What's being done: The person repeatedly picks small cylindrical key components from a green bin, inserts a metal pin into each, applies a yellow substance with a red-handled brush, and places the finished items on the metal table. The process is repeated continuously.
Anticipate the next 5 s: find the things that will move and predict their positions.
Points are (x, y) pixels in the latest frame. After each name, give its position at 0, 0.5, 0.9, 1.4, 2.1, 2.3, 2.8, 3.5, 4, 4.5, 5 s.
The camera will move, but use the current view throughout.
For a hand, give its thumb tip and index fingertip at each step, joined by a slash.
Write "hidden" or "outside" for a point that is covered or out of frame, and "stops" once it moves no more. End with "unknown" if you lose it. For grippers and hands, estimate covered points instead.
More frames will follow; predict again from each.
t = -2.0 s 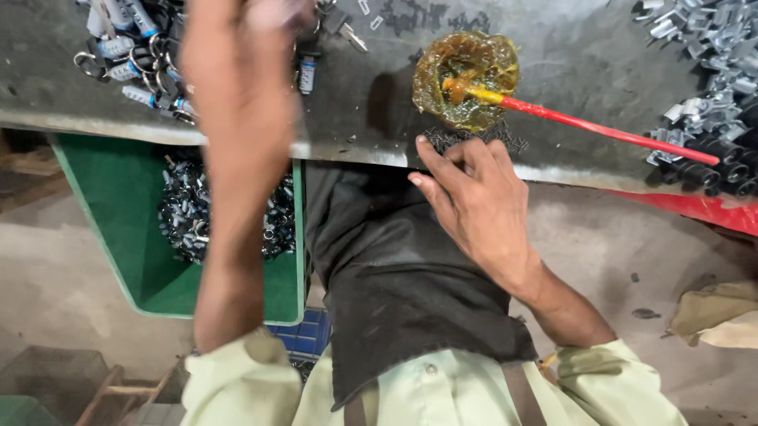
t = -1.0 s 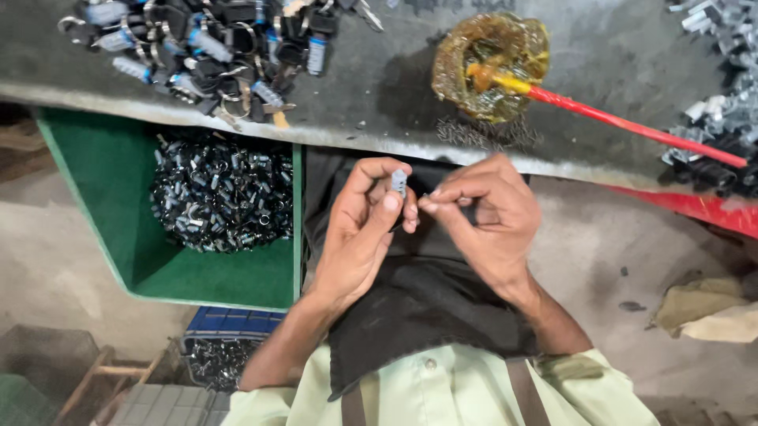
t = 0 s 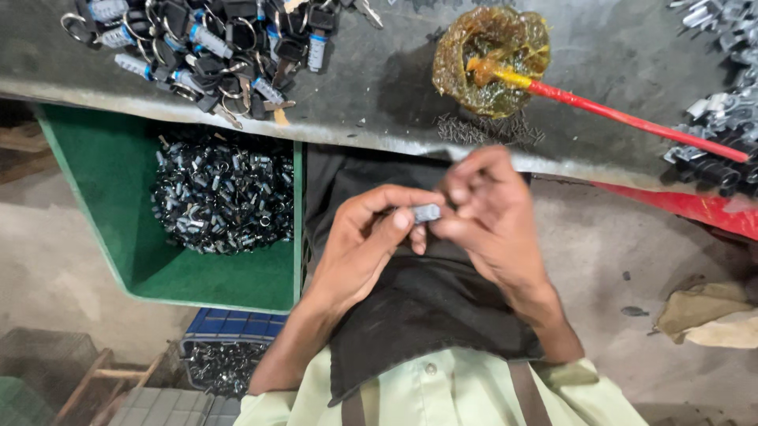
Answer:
red-handled brush: (604, 111) (650, 120) (647, 115) (629, 120) (629, 120) (629, 120) (629, 120) (640, 115) (601, 134) stops
gray lock cylinder with key: (424, 214) (457, 107) (432, 143) hidden hidden hidden hidden hidden hidden hidden hidden
gray lock cylinder with key: (316, 52) (316, 52) (316, 52) (316, 52) (410, 184) (420, 191) (412, 188) (464, 107) hidden hidden hidden
gray lock cylinder with key: hidden hidden hidden hidden hidden hidden hidden hidden hidden (385, 21) (408, 205)
left hand: (410, 209)/(433, 191) (427, 131)/(445, 111) (396, 156)/(424, 137) (308, 121)/(277, 107) (399, 193)/(415, 175) (410, 206)/(423, 188) (394, 218)/(404, 188) (421, 140)/(445, 126) (203, 226)/(191, 219) (352, 14)/outside (402, 213)/(422, 190)
right hand: (452, 212)/(476, 168) (692, 150)/(684, 138) (597, 125)/(580, 119) (419, 164)/(424, 126) (434, 207)/(451, 199) (434, 203)/(449, 197) (564, 156)/(578, 125) (705, 141)/(698, 125) (449, 165)/(456, 122) (430, 176)/(422, 153) (425, 225)/(437, 217)

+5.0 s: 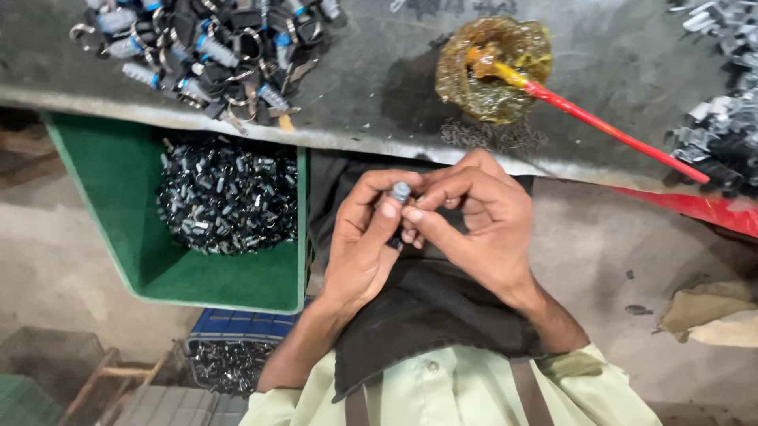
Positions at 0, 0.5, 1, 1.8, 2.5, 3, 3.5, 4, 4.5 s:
red-handled brush: (592, 121) (592, 121) (592, 121) (641, 152) (615, 117) stops
gray lock cylinder with key: (399, 193) (409, 202) (415, 223) (467, 124) hidden hidden hidden hidden hidden
gray lock cylinder with key: hidden hidden hidden hidden hidden (211, 3) (384, 188) (405, 162) (388, 168)
left hand: (392, 201)/(412, 178) (395, 210)/(418, 189) (403, 226)/(430, 207) (426, 148)/(448, 135) (272, 156)/(272, 142) outside (428, 194)/(429, 192) (419, 161)/(407, 166) (391, 177)/(415, 142)
right hand: (416, 212)/(427, 204) (420, 219)/(429, 211) (469, 211)/(505, 166) (709, 164)/(689, 153) (433, 159)/(436, 125) (419, 176)/(420, 167) (435, 204)/(452, 196) (432, 178)/(439, 170) (432, 188)/(446, 181)

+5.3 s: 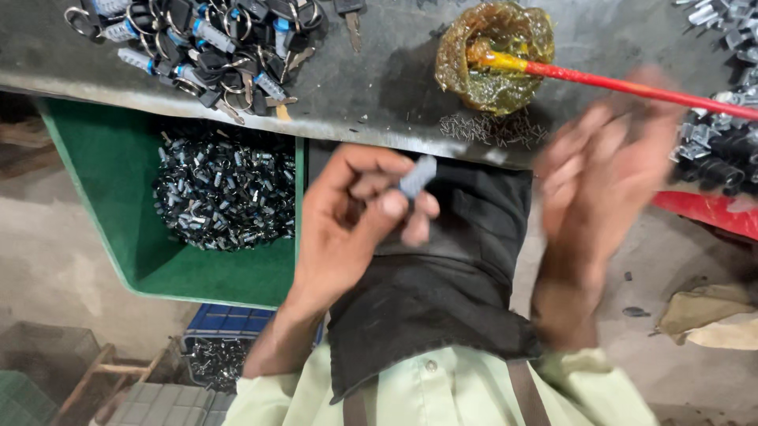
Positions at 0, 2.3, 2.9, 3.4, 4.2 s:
gray lock cylinder with key: hidden hidden outside outside (387, 183)
left hand: (395, 201)/(399, 176) outside outside outside (376, 189)/(390, 176)
right hand: (609, 121)/(625, 93) (401, 270)/(416, 262) (428, 231)/(442, 226) (485, 210)/(494, 203) (422, 207)/(438, 199)

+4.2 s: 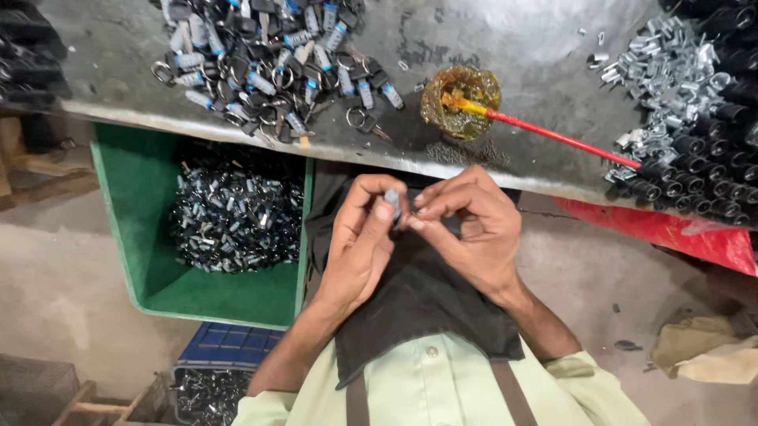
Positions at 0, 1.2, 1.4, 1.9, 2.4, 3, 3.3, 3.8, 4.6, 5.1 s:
red-handled brush: (542, 133) (587, 144) (585, 152) (556, 116) stops
gray lock cylinder with key: (392, 201) (425, 123) (433, 134) hidden hidden hidden hidden hidden hidden hidden
gray lock cylinder with key: (392, 96) (392, 96) (392, 96) (392, 96) (392, 96) (383, 187) (390, 189) (382, 161) (405, 192) (408, 164)
left hand: (385, 204)/(394, 196) (402, 139)/(421, 132) (407, 145)/(425, 142) (214, 216)/(206, 201) (382, 85)/(382, 74) (399, 197)/(400, 198) (402, 199)/(399, 197) (386, 169)/(398, 150) (396, 198)/(412, 187) (396, 180)/(399, 165)
right hand: (418, 220)/(429, 212) (603, 144)/(595, 142) (586, 143)/(579, 134) (429, 188)/(430, 158) (398, 180)/(395, 151) (416, 204)/(426, 195) (415, 207)/(421, 196) (434, 188)/(443, 186) (421, 197)/(430, 193) (556, 120)/(559, 103)

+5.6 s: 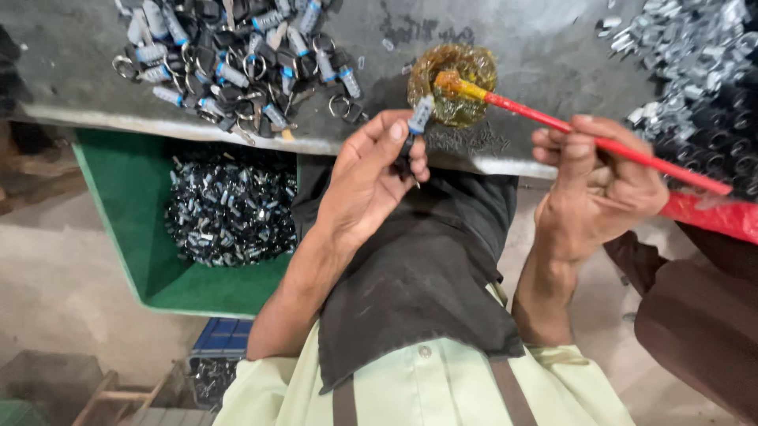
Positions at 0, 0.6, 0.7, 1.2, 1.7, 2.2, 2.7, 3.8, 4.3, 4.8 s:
red-handled brush: (583, 135) (552, 113) (573, 122) (583, 132) (537, 76) (537, 76) (537, 76) (537, 76) (537, 76) (595, 107)
gray lock cylinder with key: (420, 115) (303, 187) (343, 164) (418, 123) hidden hidden hidden hidden hidden hidden
gray lock cylinder with key: (349, 82) (349, 82) (349, 82) (349, 82) (349, 82) (325, 50) (388, 185) (402, 191) (412, 203) (395, 184)
left hand: (397, 127)/(412, 120) (292, 197)/(299, 184) (331, 182)/(335, 170) (395, 141)/(410, 131) (253, 209)/(251, 194) (326, 66)/(331, 52) (381, 193)/(390, 176) (393, 203)/(404, 185) (400, 209)/(418, 197) (387, 194)/(386, 174)
right hand: (585, 126)/(583, 121) (533, 143)/(548, 117) (560, 121)/(564, 109) (588, 126)/(581, 120) (394, 168)/(389, 130) (385, 168)/(388, 143) (414, 195)/(424, 185) (416, 199)/(426, 189) (418, 215)/(440, 184) (593, 109)/(588, 98)

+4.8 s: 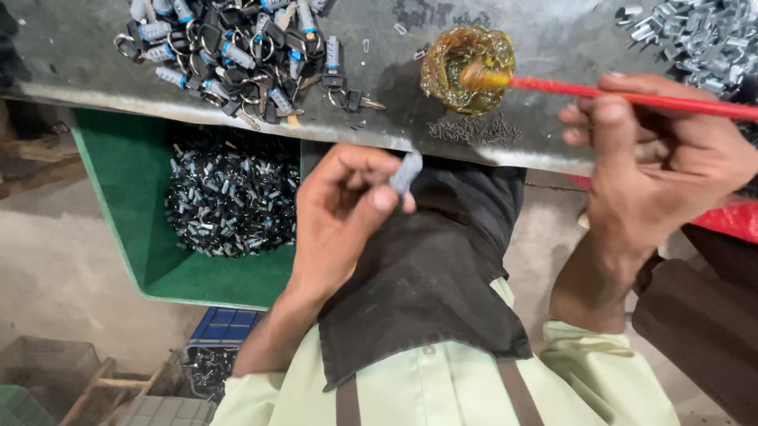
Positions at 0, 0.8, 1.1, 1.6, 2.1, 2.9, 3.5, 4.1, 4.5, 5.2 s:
red-handled brush: (616, 96) (595, 71) (595, 71) (595, 71) (595, 71) (595, 71) (595, 71) (597, 131) (565, 103) (565, 103)
gray lock cylinder with key: (405, 173) (345, 234) hidden hidden hidden hidden hidden hidden hidden hidden
gray lock cylinder with key: (333, 53) (333, 53) (333, 53) (334, 87) (374, 150) (400, 169) (413, 189) (430, 105) (329, 198) hidden
left hand: (397, 182)/(396, 162) (340, 240)/(352, 224) (317, 158)/(303, 150) (339, 100)/(341, 85) (373, 158)/(386, 147) (389, 178)/(407, 163) (397, 198)/(412, 173) (401, 118)/(421, 109) (327, 196)/(349, 141) (336, 7)/outside
right hand: (615, 98)/(609, 87) (494, 154)/(487, 137) (431, 162)/(431, 128) (422, 155)/(426, 141) (424, 143)/(428, 136) (411, 178)/(420, 169) (518, 139)/(530, 95) (616, 132)/(605, 130) (518, 148)/(515, 127) (437, 161)/(444, 158)

